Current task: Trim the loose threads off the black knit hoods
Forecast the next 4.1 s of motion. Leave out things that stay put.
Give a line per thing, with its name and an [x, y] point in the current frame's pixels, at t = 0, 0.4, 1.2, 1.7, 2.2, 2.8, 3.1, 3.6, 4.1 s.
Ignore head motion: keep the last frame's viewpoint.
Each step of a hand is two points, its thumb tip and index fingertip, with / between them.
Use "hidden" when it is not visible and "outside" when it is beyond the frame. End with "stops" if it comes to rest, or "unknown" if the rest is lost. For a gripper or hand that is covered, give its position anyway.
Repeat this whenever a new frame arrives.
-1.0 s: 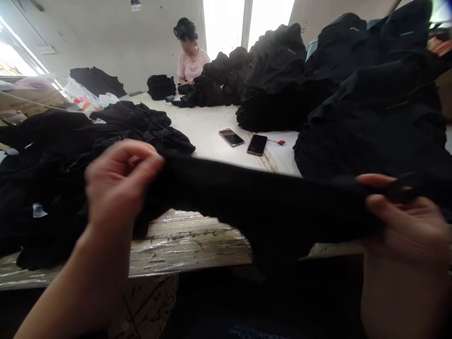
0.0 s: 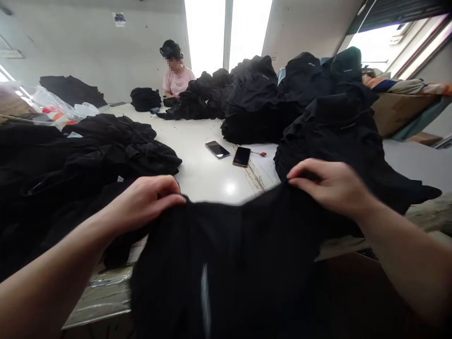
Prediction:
black knit hood: [233, 259] [215, 159] [217, 234] [218, 234] [219, 231] [223, 229] [216, 235] stops
small black thread snips: hidden hidden [236, 210] [241, 201] [247, 197] [243, 200] [222, 209] [218, 216] [218, 212]
left hand: [174, 192]/[164, 192] [164, 188]/[160, 185] [194, 187]/[192, 194] [197, 188]/[195, 196] [192, 191]/[186, 198] [219, 213]/[214, 218] [213, 206]/[209, 215] [212, 205]/[207, 215] [207, 198]/[205, 214]
right hand: [305, 169]/[315, 168] [280, 179]/[279, 179] [239, 208]/[234, 202] [239, 199]/[237, 195] [248, 196]/[245, 189] [239, 202]/[236, 196] [221, 213]/[219, 208] [218, 220]/[215, 216] [218, 215]/[215, 212]

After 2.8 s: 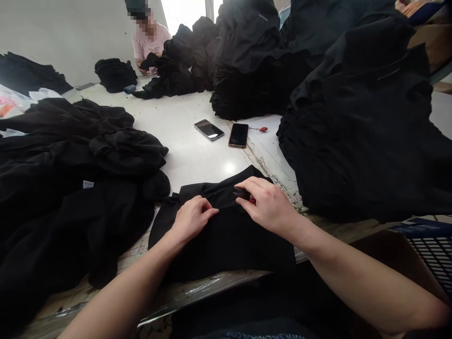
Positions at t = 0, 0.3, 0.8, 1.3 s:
black knit hood: [222, 231] [215, 239] stops
small black thread snips: [244, 195] [219, 207] [215, 214] [215, 209]
left hand: [217, 210]/[212, 215] [209, 204]/[205, 214] [206, 203]/[203, 215] [200, 197]/[200, 214]
right hand: [239, 198]/[234, 190] [218, 212]/[215, 206] [216, 219]/[212, 215] [216, 213]/[212, 210]

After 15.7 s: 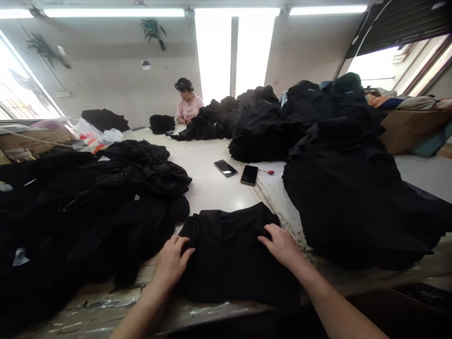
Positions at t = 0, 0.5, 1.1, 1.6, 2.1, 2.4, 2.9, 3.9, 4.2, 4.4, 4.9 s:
black knit hood: [230, 254] [209, 230] [237, 261] [232, 251] [241, 256] [246, 273] [242, 274] [235, 270] [236, 269] [237, 270] [209, 226]
small black thread snips: hidden [312, 224] [341, 233] [332, 237] [334, 219] [302, 232] [269, 252] [289, 292] [271, 311] [271, 312] hidden
left hand: [191, 245]/[189, 240] [154, 210]/[154, 215] [156, 226]/[156, 241] [150, 215]/[156, 226] [166, 228]/[170, 228] [165, 244]/[165, 240] [204, 242]/[204, 239] [188, 289]/[189, 279] [185, 281]/[185, 275] [182, 279]/[183, 273] [203, 146]/[201, 130]
right hand: [260, 235]/[265, 237] [291, 223]/[292, 228] [313, 235]/[308, 229] [306, 236]/[307, 239] [303, 217]/[305, 212] [288, 230]/[289, 227] [261, 253]/[261, 253] [275, 287]/[274, 288] [271, 315]/[270, 302] [278, 315]/[271, 304] [259, 290]/[270, 289]

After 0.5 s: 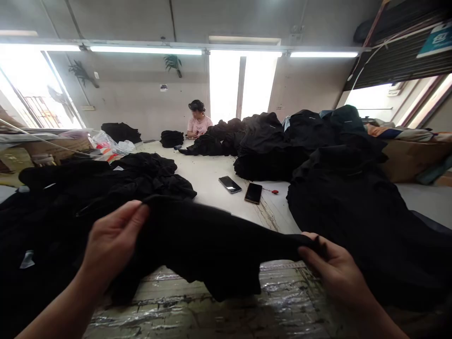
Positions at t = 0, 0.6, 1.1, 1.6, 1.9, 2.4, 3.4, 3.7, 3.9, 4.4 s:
black knit hood: [215, 245] [243, 280] [238, 269] [246, 277] [250, 297] [245, 298] [239, 293] [239, 293] [240, 293] [217, 240]
small black thread snips: [318, 246] [347, 257] [339, 261] [340, 243] [309, 256] [275, 276] [296, 323] outside outside hidden
left hand: [168, 220]/[167, 224] [169, 235]/[166, 251] [164, 225]/[167, 236] [174, 239]/[176, 240] [169, 257]/[168, 254] [208, 258]/[208, 255] [189, 309]/[190, 299] [186, 300]/[186, 293] [184, 297]/[184, 291] [217, 164]/[214, 150]
right hand: [296, 243]/[298, 249] [319, 258]/[314, 252] [312, 258]/[313, 262] [309, 239]/[311, 234] [294, 253]/[294, 249] [266, 276]/[266, 276] [281, 315]/[280, 317] outside/[275, 335] outside/[277, 337] [266, 314]/[277, 314]

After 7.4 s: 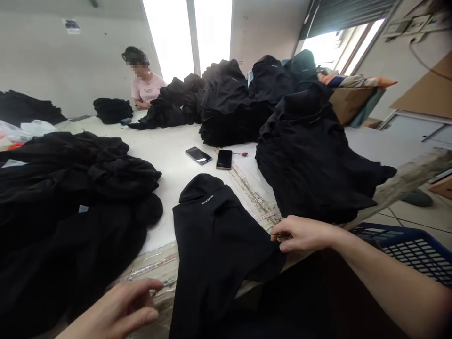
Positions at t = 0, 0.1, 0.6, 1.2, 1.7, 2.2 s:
black knit hood: [219, 245] [219, 245] [222, 248] [230, 252] [231, 263] [208, 156]
small black thread snips: [284, 237] [283, 236] [280, 227] [277, 218] [283, 244] [311, 183]
right hand: [282, 241]/[273, 242] [274, 233]/[268, 235] [233, 214]/[231, 216] [265, 220]/[265, 224] [278, 246]/[287, 252] [297, 184]/[290, 180]

